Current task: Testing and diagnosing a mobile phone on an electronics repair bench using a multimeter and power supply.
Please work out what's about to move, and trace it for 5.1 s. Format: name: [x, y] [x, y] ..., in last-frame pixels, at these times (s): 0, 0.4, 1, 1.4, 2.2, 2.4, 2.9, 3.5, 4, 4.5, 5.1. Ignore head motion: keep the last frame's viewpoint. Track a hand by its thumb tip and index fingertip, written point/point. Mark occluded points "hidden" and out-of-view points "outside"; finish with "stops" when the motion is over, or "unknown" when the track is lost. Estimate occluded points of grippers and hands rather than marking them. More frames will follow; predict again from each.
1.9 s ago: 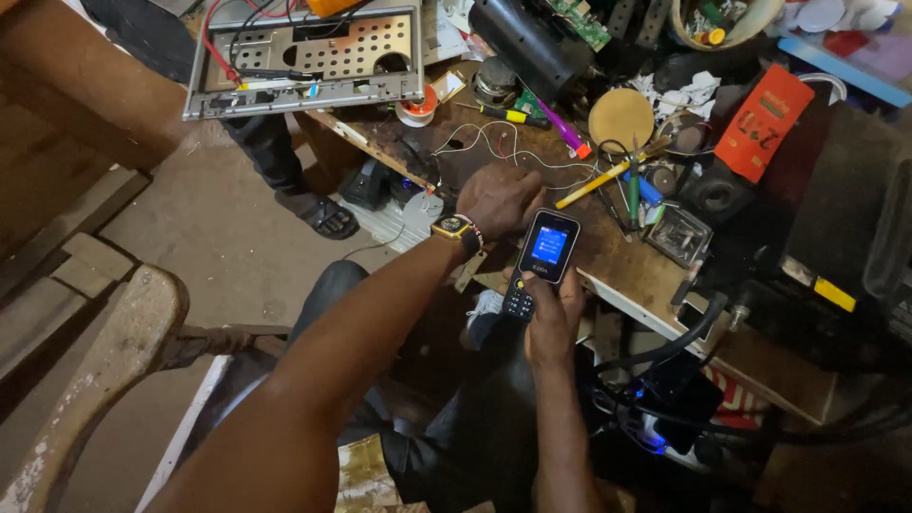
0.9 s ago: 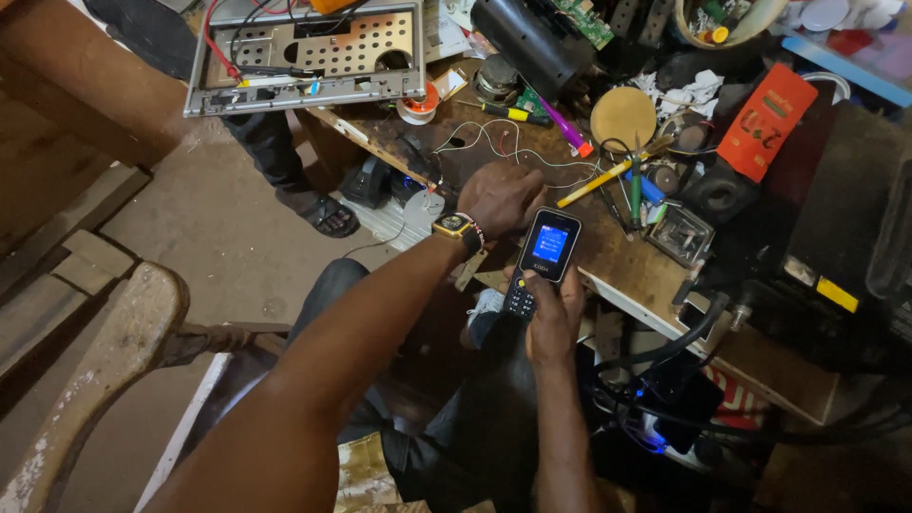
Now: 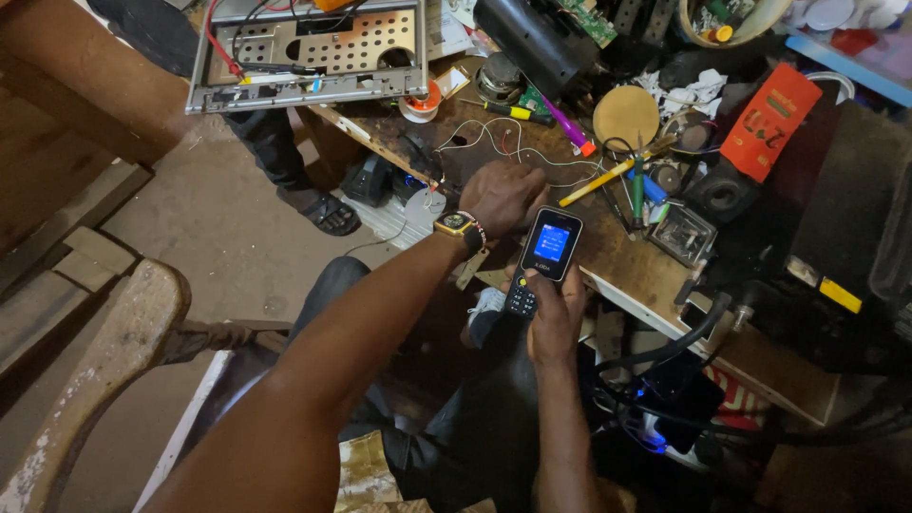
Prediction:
right hand: [529, 264]/[538, 254] [528, 267]/[539, 255] [529, 266]/[540, 254] [529, 267]/[539, 254] [519, 273]/[537, 254] [524, 269]/[538, 252] [522, 269]/[537, 252] [518, 270]/[534, 251] [521, 269]/[541, 251] [524, 270]/[543, 247] [522, 282]/[542, 247]

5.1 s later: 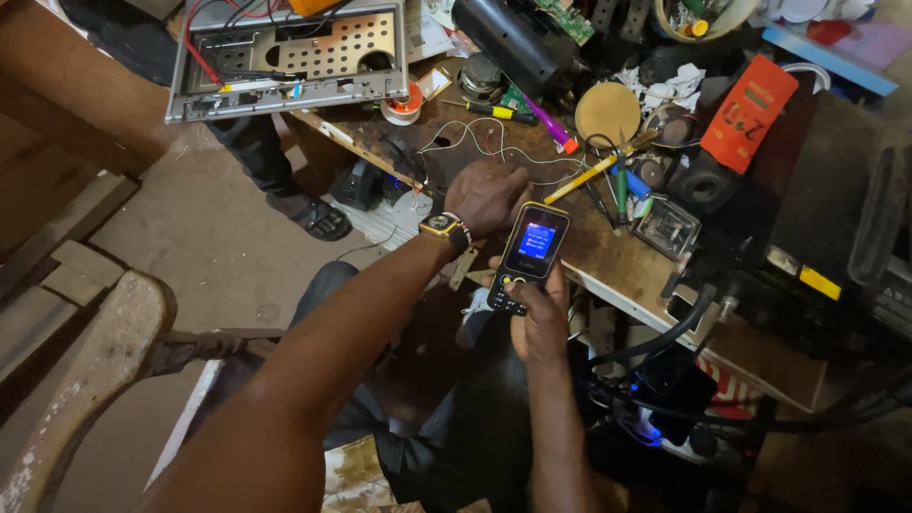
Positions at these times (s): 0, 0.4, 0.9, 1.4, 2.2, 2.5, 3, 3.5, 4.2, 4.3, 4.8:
black keypad phone with yellow trim: [529, 258] [534, 263] [527, 264] [516, 259] [502, 257] [505, 258] [515, 258] [520, 261] stops
right hand: [505, 282]/[525, 246] [507, 279]/[524, 254] [499, 281]/[515, 254] [517, 278]/[511, 246] [494, 290]/[500, 237] [499, 294]/[503, 241] [514, 288]/[522, 237] [501, 284]/[523, 243] stops

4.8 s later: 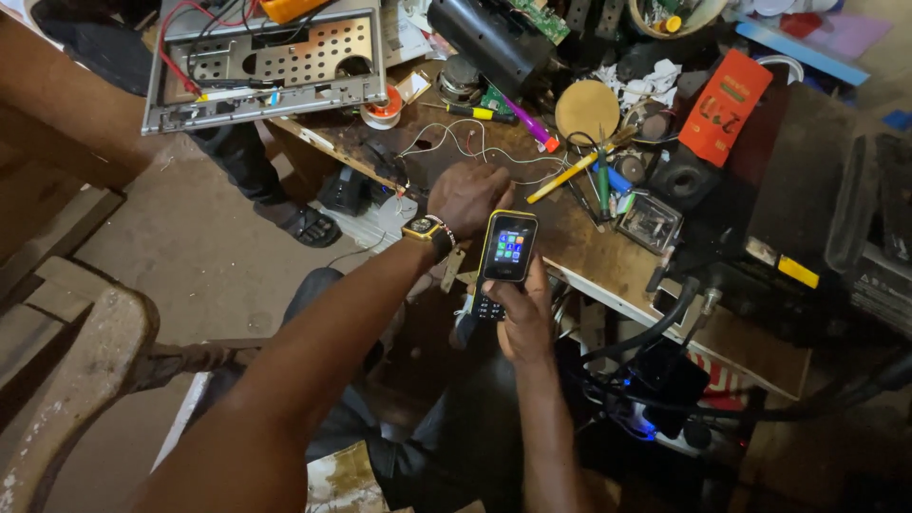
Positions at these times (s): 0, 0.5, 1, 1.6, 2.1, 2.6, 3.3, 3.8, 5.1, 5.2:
black keypad phone with yellow trim: [504, 265] [496, 260] [483, 258] [497, 257] [503, 262] [498, 257] stops

